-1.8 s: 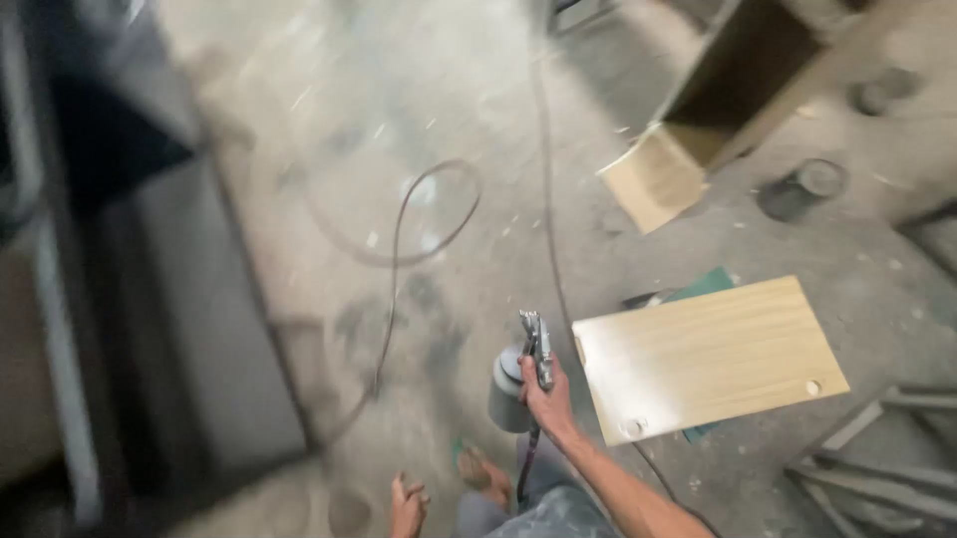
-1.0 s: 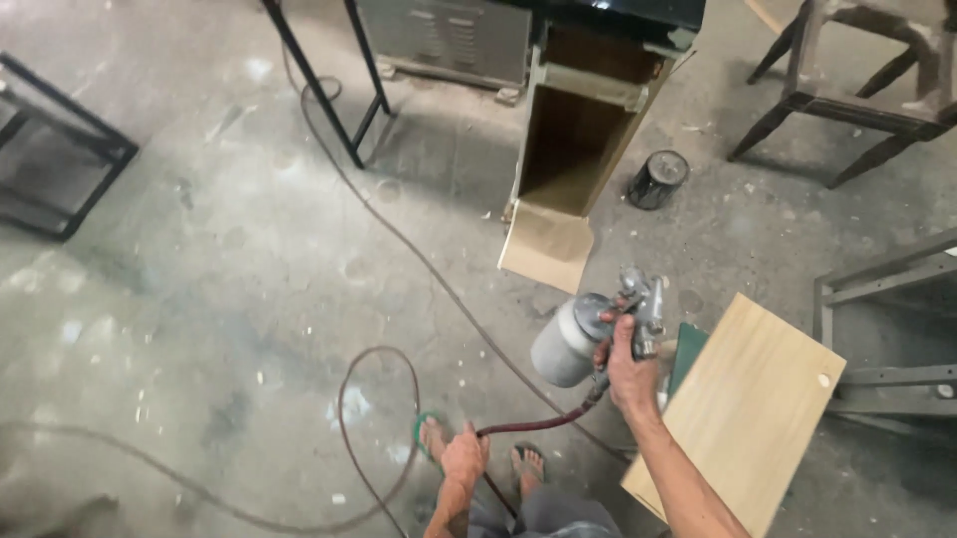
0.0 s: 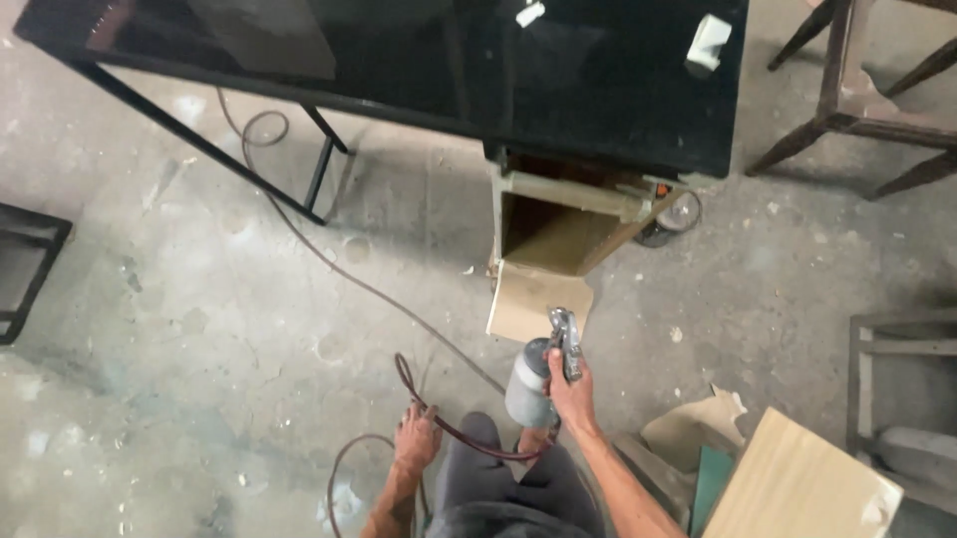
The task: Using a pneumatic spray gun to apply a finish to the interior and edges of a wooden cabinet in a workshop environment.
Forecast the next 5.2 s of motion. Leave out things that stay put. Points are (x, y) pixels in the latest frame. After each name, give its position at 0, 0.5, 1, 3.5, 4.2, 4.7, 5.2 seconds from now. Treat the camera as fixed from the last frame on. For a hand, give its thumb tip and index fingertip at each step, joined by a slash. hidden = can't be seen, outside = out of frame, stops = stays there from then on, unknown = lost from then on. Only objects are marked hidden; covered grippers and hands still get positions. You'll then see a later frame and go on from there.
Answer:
silver spray gun with paint cup: (544, 368) (557, 295) (553, 270) (568, 252) (563, 260) stops
dark red air hose: (434, 418) (457, 321) (493, 300) (437, 344) stops
left hand: (444, 425)/(439, 400) (551, 335)/(549, 347) (551, 298)/(555, 312) (562, 206)/(565, 206) (558, 207)/(560, 206) (553, 210)/(541, 224) (544, 218)/(524, 192)
right hand: (554, 349)/(545, 357) (566, 286)/(561, 290) (557, 258)/(554, 266) (564, 254)/(558, 250) (563, 256)/(557, 264) (565, 256)/(557, 254) (561, 263)/(553, 261)

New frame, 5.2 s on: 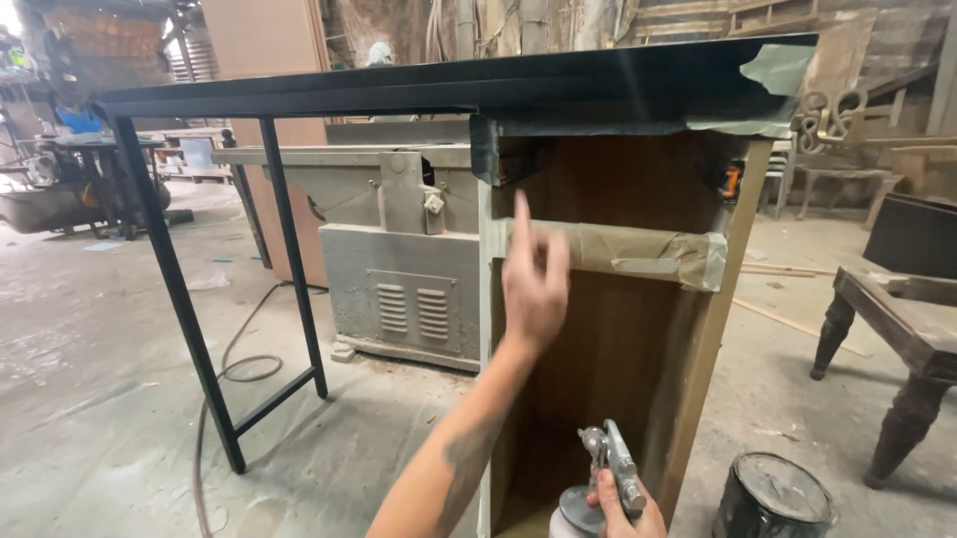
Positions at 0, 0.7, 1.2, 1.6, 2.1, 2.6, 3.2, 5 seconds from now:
silver spray gun with paint cup: (603, 484) (603, 486) (591, 493) outside (605, 530) (608, 454) (609, 450) outside
dark red air hose: (221, 377) (221, 377) (221, 377) (221, 377) (221, 377) (225, 414) (215, 450) (293, 491)
left hand: (562, 243)/(526, 199) (619, 139)/(550, 102) (580, 363)/(591, 360) (572, 421)/(581, 427) outside outside outside (636, 493)/(634, 475)
right hand: (606, 472)/(588, 479) (605, 477)/(591, 481) (597, 482)/(587, 491) (596, 496)/(585, 512) (614, 487)/(599, 498) (604, 444)/(598, 455) (621, 434)/(601, 457) outside

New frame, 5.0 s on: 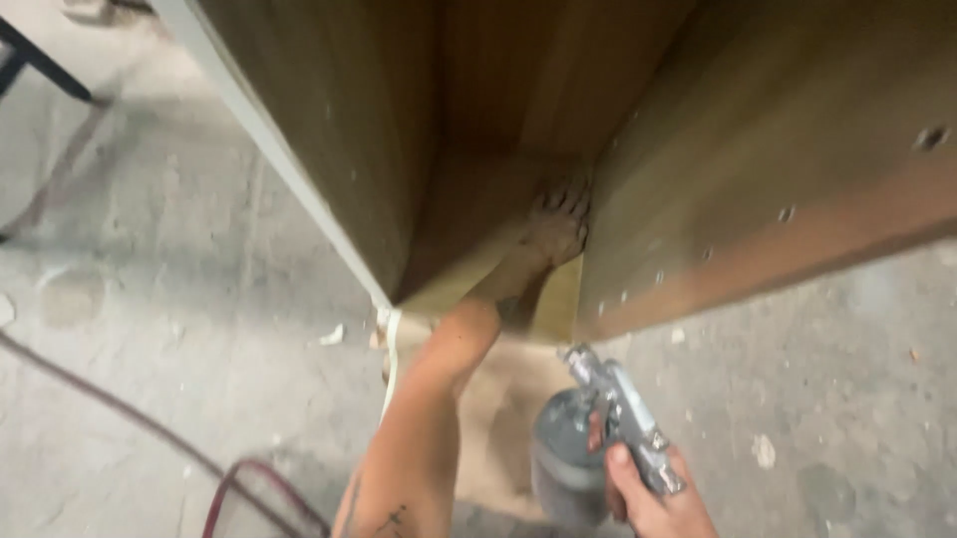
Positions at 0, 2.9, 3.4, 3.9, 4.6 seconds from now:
dark red air hose: (254, 466) (254, 466) (254, 466) (254, 466) outside
left hand: (584, 217)/(583, 193) (515, 57)/(523, 77) outside (574, 294)/(566, 304) (605, 483)/(554, 506)

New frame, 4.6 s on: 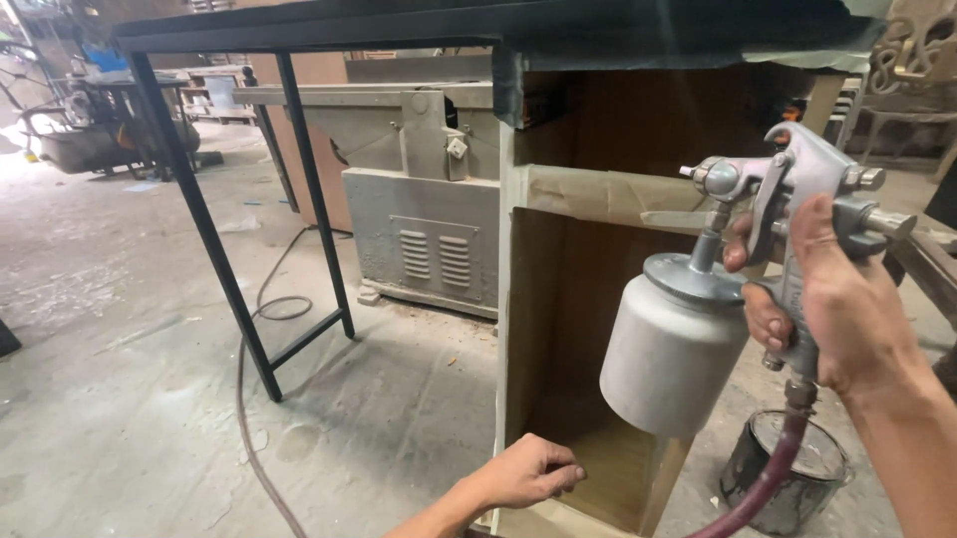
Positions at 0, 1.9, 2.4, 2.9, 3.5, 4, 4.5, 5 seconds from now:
silver spray gun with paint cup: (728, 276) (682, 275) (704, 276) (696, 255) (669, 392) (648, 408) (647, 392) (653, 371)
dark red air hose: (755, 496) hidden hidden (690, 471) outside outside outside outside
right hand: (811, 199)/(734, 239) (770, 180)/(705, 233) (806, 217)/(725, 229) (772, 156)/(728, 211) (757, 412)/(691, 378) (737, 426)/(667, 394) (732, 405)/(669, 386) (710, 366)/(678, 369)

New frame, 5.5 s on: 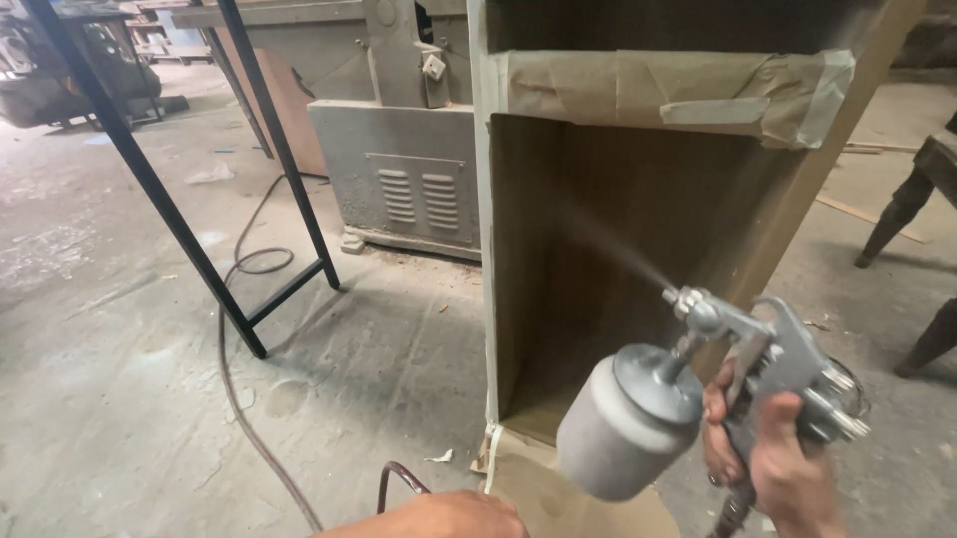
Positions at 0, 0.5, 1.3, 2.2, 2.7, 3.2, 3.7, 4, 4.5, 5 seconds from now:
silver spray gun with paint cup: (688, 386) (680, 387) (683, 393) (680, 430) (688, 471) (664, 497) (680, 498) outside (675, 498) (658, 493)
dark red air hose: (398, 471) outside outside outside outside outside outside outside outside outside
left hand: outside outside outside outside outside outside (543, 535)/(557, 497) outside outside outside
right hand: (786, 399)/(714, 381) (754, 379)/(709, 385) (769, 377)/(725, 385) (754, 407)/(716, 420) (759, 456)/(723, 475) (735, 484)/(695, 483) (740, 507)/(704, 517) (732, 521)/(696, 522) (726, 477)/(700, 492) (691, 460)/(674, 483)

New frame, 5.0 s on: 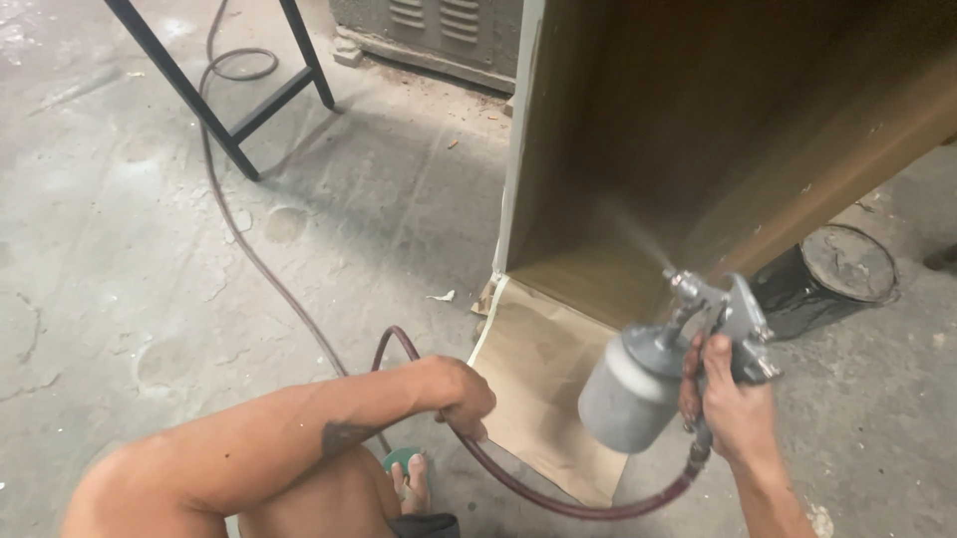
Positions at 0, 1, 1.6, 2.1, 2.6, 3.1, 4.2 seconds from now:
silver spray gun with paint cup: (670, 359) (637, 404) (653, 383) (715, 351) (700, 385) (713, 351) (783, 254)
dark red air hose: (481, 456) (484, 484) (477, 457) (488, 437) (402, 407) (396, 376) (457, 391)
left hand: (485, 444)/(443, 426) (476, 476)/(449, 439) (467, 443)/(441, 417) (473, 434)/(456, 401) (477, 451)/(476, 409) (462, 420)/(464, 378) (443, 396)/(439, 363)
right hand: (717, 334)/(689, 351) (671, 378)/(645, 388) (704, 365)/(671, 386) (769, 355)/(730, 355) (795, 408)/(728, 380) (813, 381)/(746, 348) (870, 287)/(799, 263)

